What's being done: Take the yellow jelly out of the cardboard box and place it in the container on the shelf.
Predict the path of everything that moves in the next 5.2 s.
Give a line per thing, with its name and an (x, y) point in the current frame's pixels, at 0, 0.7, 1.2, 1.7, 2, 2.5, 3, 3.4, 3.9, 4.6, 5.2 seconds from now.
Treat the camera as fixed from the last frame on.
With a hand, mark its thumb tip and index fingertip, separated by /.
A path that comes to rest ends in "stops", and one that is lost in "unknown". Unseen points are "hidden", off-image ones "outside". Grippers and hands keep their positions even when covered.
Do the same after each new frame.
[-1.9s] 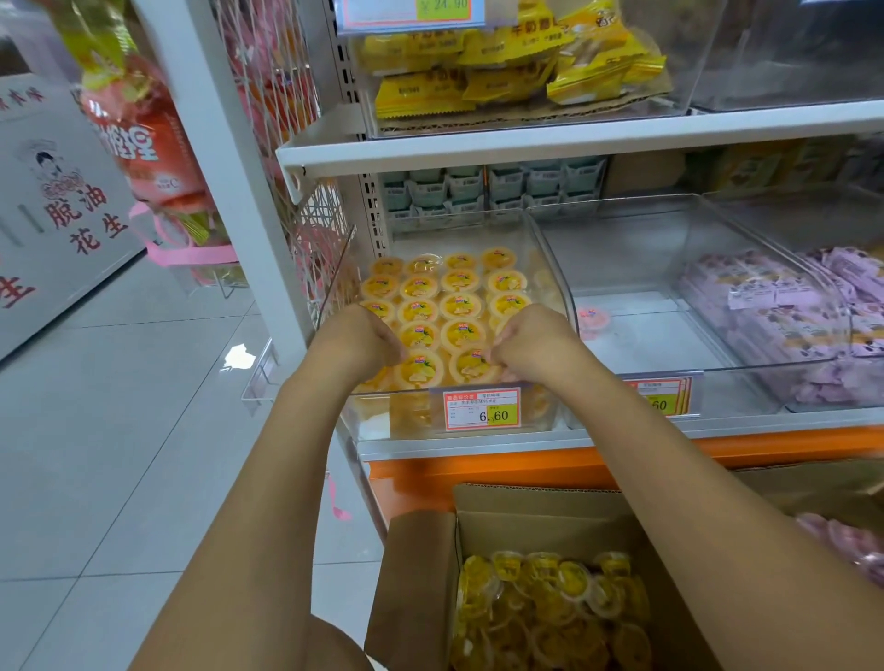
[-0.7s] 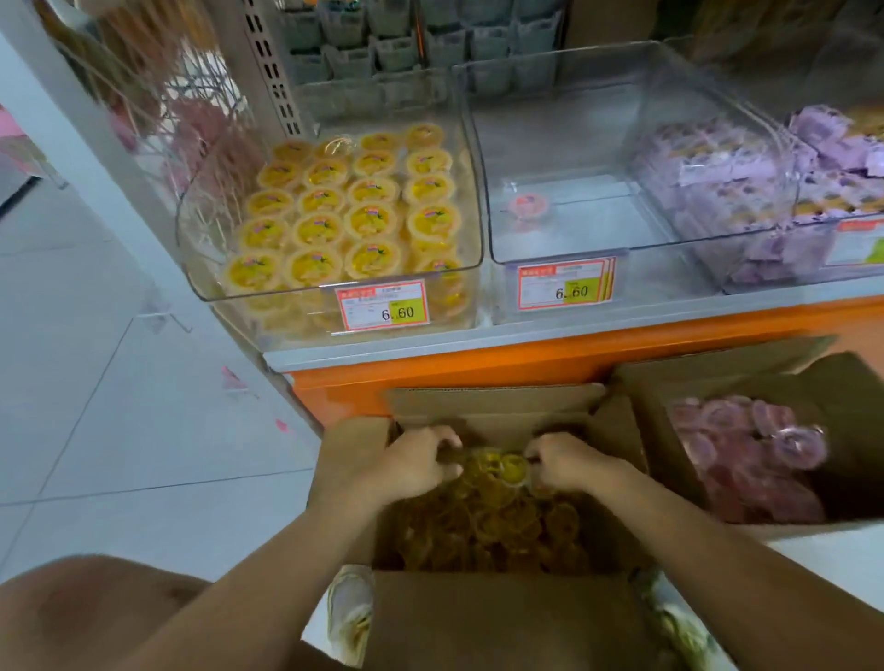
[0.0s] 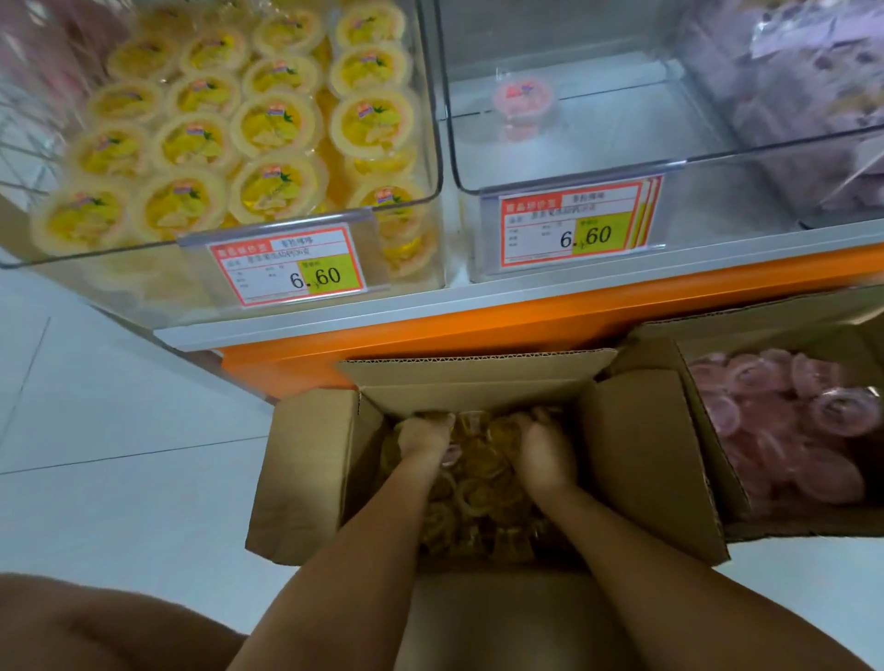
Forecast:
yellow jelly cup: hidden (460, 427) (425, 456) (211, 224) (126, 58) (137, 54) (129, 32) (105, 31) (88, 32) outside outside
yellow jelly cup: hidden (521, 414) (569, 417) (516, 156) (362, 53) (379, 141) (392, 175) (372, 175) stops
left hand: (453, 415)/(449, 432) (465, 437)/(466, 433) (440, 551)/(466, 421) (215, 255)/(251, 149) (127, 77)/(145, 10) (133, 57)/(166, 29) (129, 39)/(143, 19) (119, 45)/(125, 24) (94, 44)/(110, 33) (116, 77)/(122, 78) (120, 173)/(47, 200)
right hand: (510, 439)/(507, 416) (532, 409)/(513, 403) (598, 500)/(537, 384) (496, 230)/(452, 58) (368, 69)/outside (349, 76)/(319, 93) (385, 115)/(372, 120) (381, 203)/(354, 174) outside (166, 2)/(192, 9) (193, 97)/(168, 41)

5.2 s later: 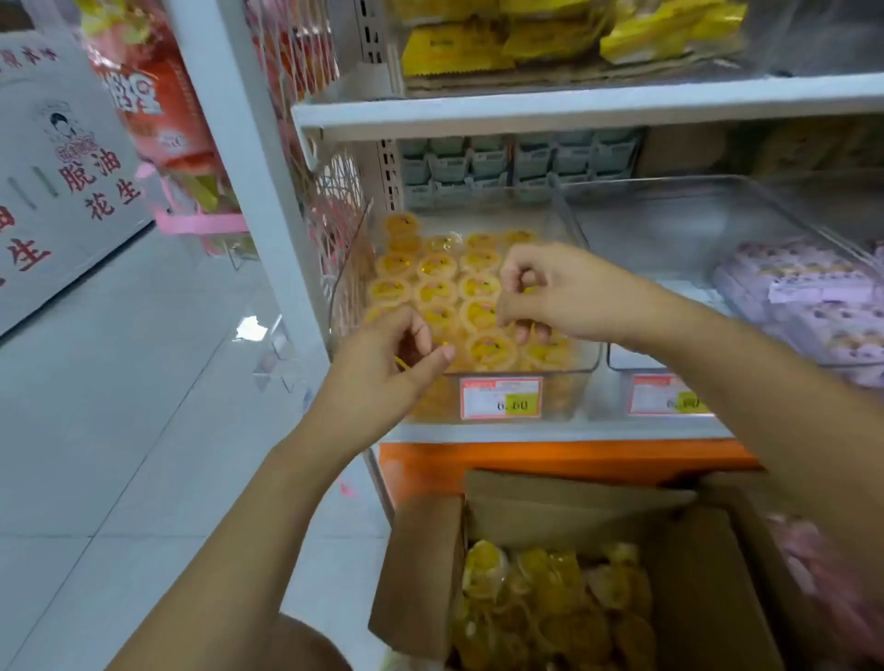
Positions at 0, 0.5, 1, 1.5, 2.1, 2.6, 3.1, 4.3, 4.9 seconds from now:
yellow jelly cup: hidden hidden (491, 558) (502, 561) (505, 543) (548, 485) (547, 417) (439, 229) (439, 224)
yellow jelly cup: hidden hidden hidden hidden (549, 549) (569, 513) (682, 425) (483, 229) (479, 221)
left hand: (453, 346)/(427, 356) (506, 580)/(507, 552) (494, 581)/(491, 579) (501, 557)/(488, 555) (506, 553)/(489, 546) (555, 506)/(550, 490) (548, 450)/(550, 409) (444, 235)/(455, 242) (487, 260)/(479, 293)
right hand: (495, 317)/(509, 302) (579, 590)/(569, 552) (561, 538)/(592, 555) (552, 550)/(555, 554) (555, 542)/(545, 545) (572, 523)/(551, 512) (715, 413)/(643, 390) (490, 222)/(493, 222) (527, 268)/(533, 289)

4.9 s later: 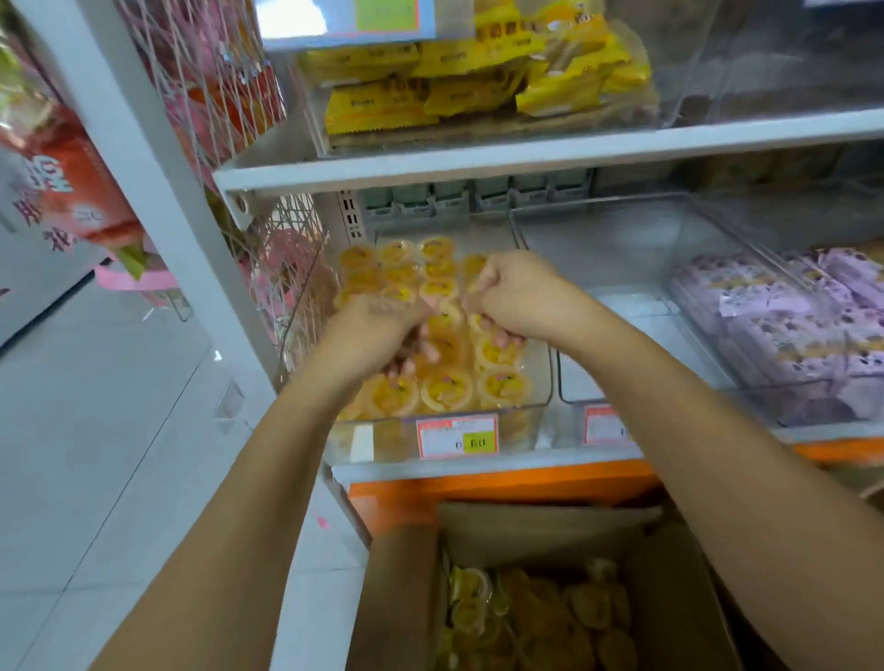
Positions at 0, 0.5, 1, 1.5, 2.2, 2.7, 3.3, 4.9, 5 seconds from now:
yellow jelly cup: hidden hidden hidden (540, 597) (542, 446) (422, 305) (382, 292) (347, 282) (347, 282)
yellow jelly cup: hidden hidden hidden (591, 579) (612, 426) (511, 260) (474, 242) (476, 250) (476, 250)
left hand: (434, 299)/(426, 335) (510, 601)/(507, 592) (549, 610)/(537, 616) (519, 582)/(530, 592) (553, 458)/(554, 433) (415, 320)/(405, 311) (355, 272)/(371, 268) (347, 297)/(359, 320) (361, 297)/(362, 328)
right hand: (476, 302)/(483, 324) (576, 598)/(572, 589) (584, 603)/(586, 603) (594, 573)/(588, 570) (628, 421)/(582, 410) (510, 254)/(506, 243) (485, 218)/(494, 215) (465, 262)/(467, 236) (480, 262)/(472, 245)

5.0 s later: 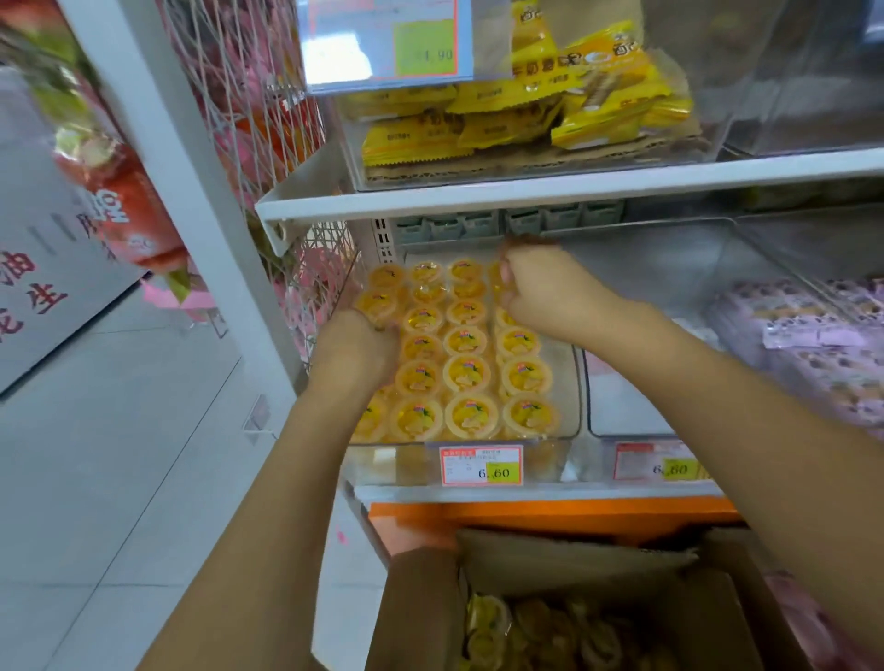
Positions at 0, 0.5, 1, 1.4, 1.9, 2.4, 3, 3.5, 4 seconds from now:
yellow jelly cup: hidden hidden hidden hidden outside (529, 560) (434, 325) (424, 304) (420, 298)
yellow jelly cup: hidden hidden hidden outside outside (611, 565) (503, 297) (467, 295) (467, 292)
left hand: (390, 319)/(390, 350) (532, 637)/(530, 616) outside outside outside (541, 575)/(547, 587) (442, 350)/(445, 354) (418, 319)/(427, 325) (413, 315)/(421, 314)
right hand: (510, 288)/(501, 270) (567, 651)/(584, 660) (600, 669)/(594, 660) outside/(596, 663) (630, 670)/(612, 650) (627, 551)/(607, 538) (525, 290)/(516, 285) (475, 297)/(484, 295) (484, 290)/(485, 282)

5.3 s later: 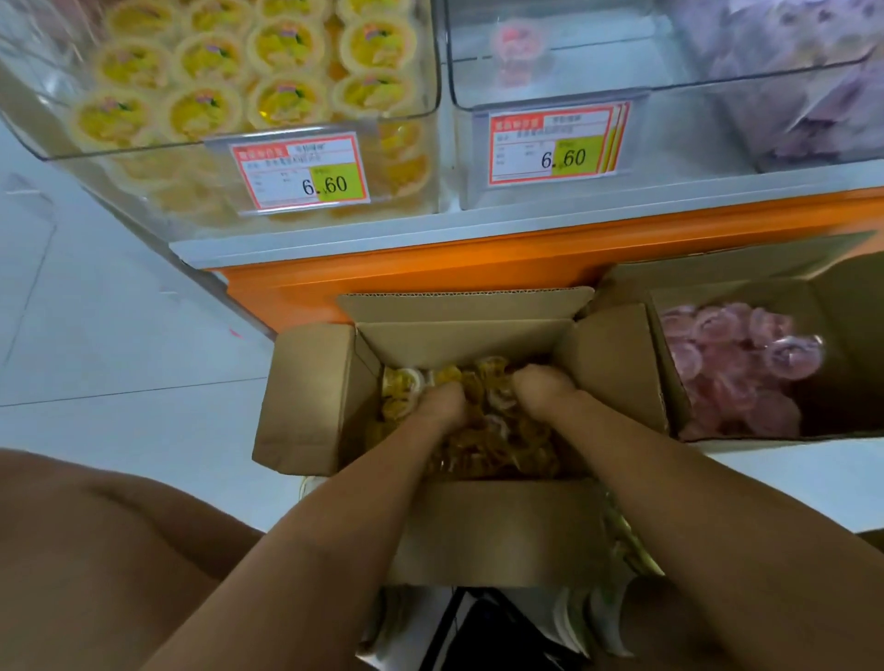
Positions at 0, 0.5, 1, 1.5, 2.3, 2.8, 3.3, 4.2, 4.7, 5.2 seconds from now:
yellow jelly cup: hidden (447, 395) (443, 299) outside outside outside outside outside stops
yellow jelly cup: hidden (523, 408) (596, 323) (509, 11) outside outside outside outside stops
left hand: (490, 420)/(470, 412) (448, 381)/(438, 384) (412, 300)/(445, 264) outside outside outside/(125, 1) (88, 10)/outside (415, 412)/(416, 393) (437, 390)/(430, 385) (436, 406)/(435, 406)
right hand: (524, 386)/(519, 394) (522, 393)/(524, 392) (627, 322)/(635, 308) (555, 13)/outside outside outside outside (490, 409)/(493, 398) (499, 437)/(491, 427) (518, 399)/(517, 398)

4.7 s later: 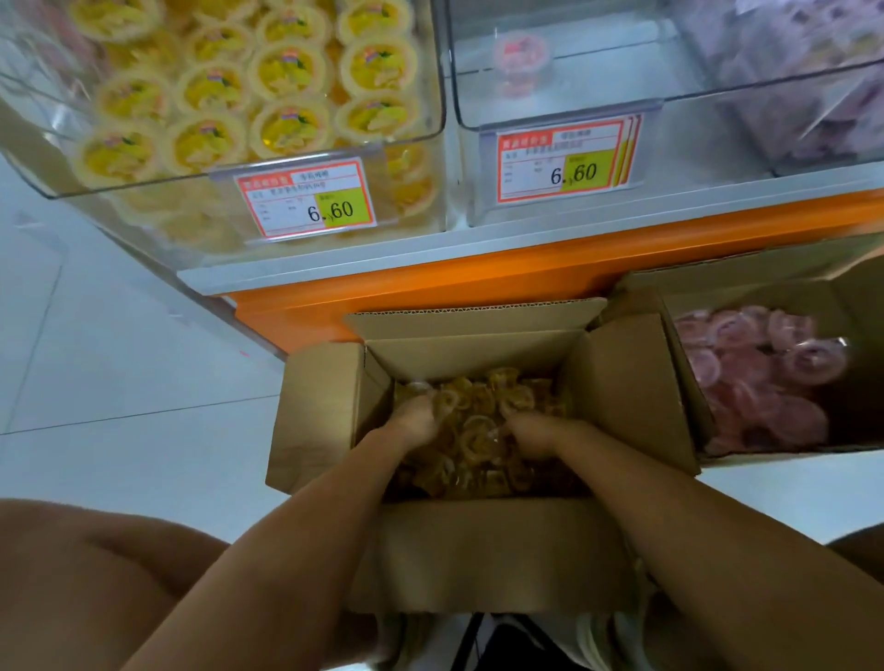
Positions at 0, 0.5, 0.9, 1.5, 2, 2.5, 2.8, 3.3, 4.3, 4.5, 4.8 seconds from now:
yellow jelly cup: hidden (458, 425) (396, 343) outside (188, 6) stops
yellow jelly cup: hidden (534, 433) (525, 276) outside outside stops
yellow jelly cup: hidden hidden hidden hidden hidden hidden hidden hidden (436, 429) (413, 427) (370, 335)
yellow jelly cup: hidden hidden hidden hidden hidden hidden hidden hidden hidden (482, 406) (488, 313)
left hand: (449, 404)/(441, 398) (449, 421)/(448, 420) (368, 341)/(341, 338) (177, 21)/(187, 31) (180, 38)/(198, 52) outside/(147, 60) (423, 367)/(402, 384) (460, 426)/(454, 426) (423, 422)/(425, 427) (398, 418)/(392, 430) (334, 312)/(339, 302)
right hand: (513, 450)/(505, 440) (533, 414)/(532, 412) (570, 268)/(587, 254) outside/(284, 6) (302, 32)/(295, 37) (276, 75)/(301, 79) (477, 380)/(488, 372) (508, 428)/(506, 417) (499, 416)/(502, 422) (489, 397)/(493, 395) (509, 293)/(460, 273)

